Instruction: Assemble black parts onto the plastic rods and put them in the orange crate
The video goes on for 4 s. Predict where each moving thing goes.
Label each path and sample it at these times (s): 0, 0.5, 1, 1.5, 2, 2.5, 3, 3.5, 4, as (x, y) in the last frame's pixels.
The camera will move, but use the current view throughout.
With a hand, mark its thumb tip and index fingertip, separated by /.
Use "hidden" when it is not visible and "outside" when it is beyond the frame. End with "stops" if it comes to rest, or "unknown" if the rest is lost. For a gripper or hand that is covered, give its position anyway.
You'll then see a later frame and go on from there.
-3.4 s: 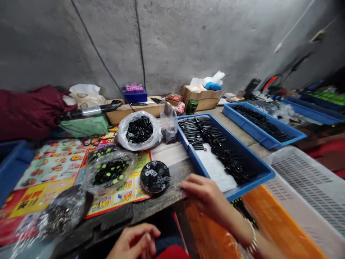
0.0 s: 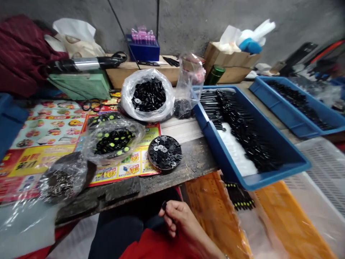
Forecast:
black plastic rod: (164, 207) (162, 210) (166, 217) (170, 215) (169, 218) (170, 217) (166, 223) (164, 229) (162, 233)
small black washer disc: hidden hidden hidden hidden hidden (157, 157) (158, 206) (157, 212) (155, 216)
right hand: (165, 206)/(160, 217) (162, 209)/(157, 220) (165, 209)/(157, 210) (169, 206)/(165, 198) (169, 208)/(164, 201) (168, 213)/(162, 207) (161, 221)/(155, 215) (159, 225)/(153, 218) (155, 225)/(151, 225)

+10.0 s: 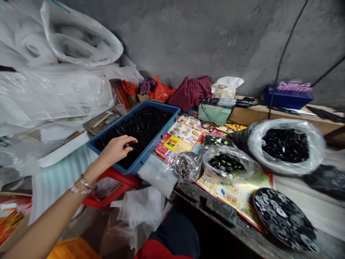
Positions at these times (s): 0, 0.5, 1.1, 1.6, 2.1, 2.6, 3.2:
black plastic rod: hidden hidden (218, 214) (223, 238) (230, 246) (232, 248) (239, 255)
left hand: (134, 148)/(140, 144) (131, 136)/(134, 135) (204, 198)/(198, 193) (226, 248)/(223, 243) (233, 256)/outside outside (233, 248)/(238, 246)

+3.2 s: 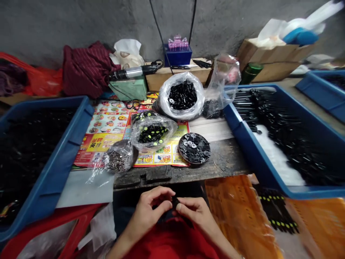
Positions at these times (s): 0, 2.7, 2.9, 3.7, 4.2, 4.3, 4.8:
black plastic rod: (182, 212) hidden hidden hidden hidden hidden (184, 201)
black plastic rod: (175, 204) hidden hidden hidden hidden hidden (180, 196)
round black plastic cap: hidden (185, 91) (178, 119) (179, 124) (179, 134) (178, 146) (175, 189)
small black plastic part: hidden hidden hidden (195, 117) (198, 121) (198, 138) hidden
left hand: (170, 203)/(174, 198) (186, 94)/(188, 92) (177, 118)/(181, 118) (178, 126)/(183, 129) (179, 132)/(182, 131) (179, 143)/(180, 142) (179, 187)/(175, 186)

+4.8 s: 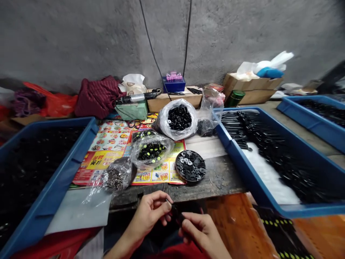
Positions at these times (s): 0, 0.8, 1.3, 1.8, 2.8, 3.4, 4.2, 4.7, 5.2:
black plastic rod: (182, 222) (185, 230) (191, 244) (187, 243) (180, 246) (180, 243) (180, 238) (179, 236) (182, 236)
black plastic rod: (178, 216) (180, 224) (183, 233) (180, 235) (167, 226) (169, 224) (169, 220) (170, 220) (174, 222)
round black plastic cap: (172, 208) (178, 216) (175, 218) (175, 227) (171, 231) (173, 229) (173, 225) (173, 224) (176, 225)
small metal screw: hidden hidden hidden hidden hidden (116, 177) (115, 175) (166, 217) (173, 224)
left hand: (176, 205)/(173, 205) (179, 211)/(177, 215) (173, 222)/(178, 219) (171, 230)/(177, 228) (116, 183)/(119, 176) (114, 178)/(116, 177) (114, 181)/(114, 174) (165, 216)/(166, 217) (171, 225)/(173, 229)
right hand: (180, 219)/(176, 233) (179, 219)/(174, 233) (178, 221)/(174, 236) (178, 228)/(175, 245) (172, 234)/(173, 250) (173, 229)/(171, 246) (174, 226)/(171, 240) (174, 228)/(168, 235) (175, 228)/(168, 234)

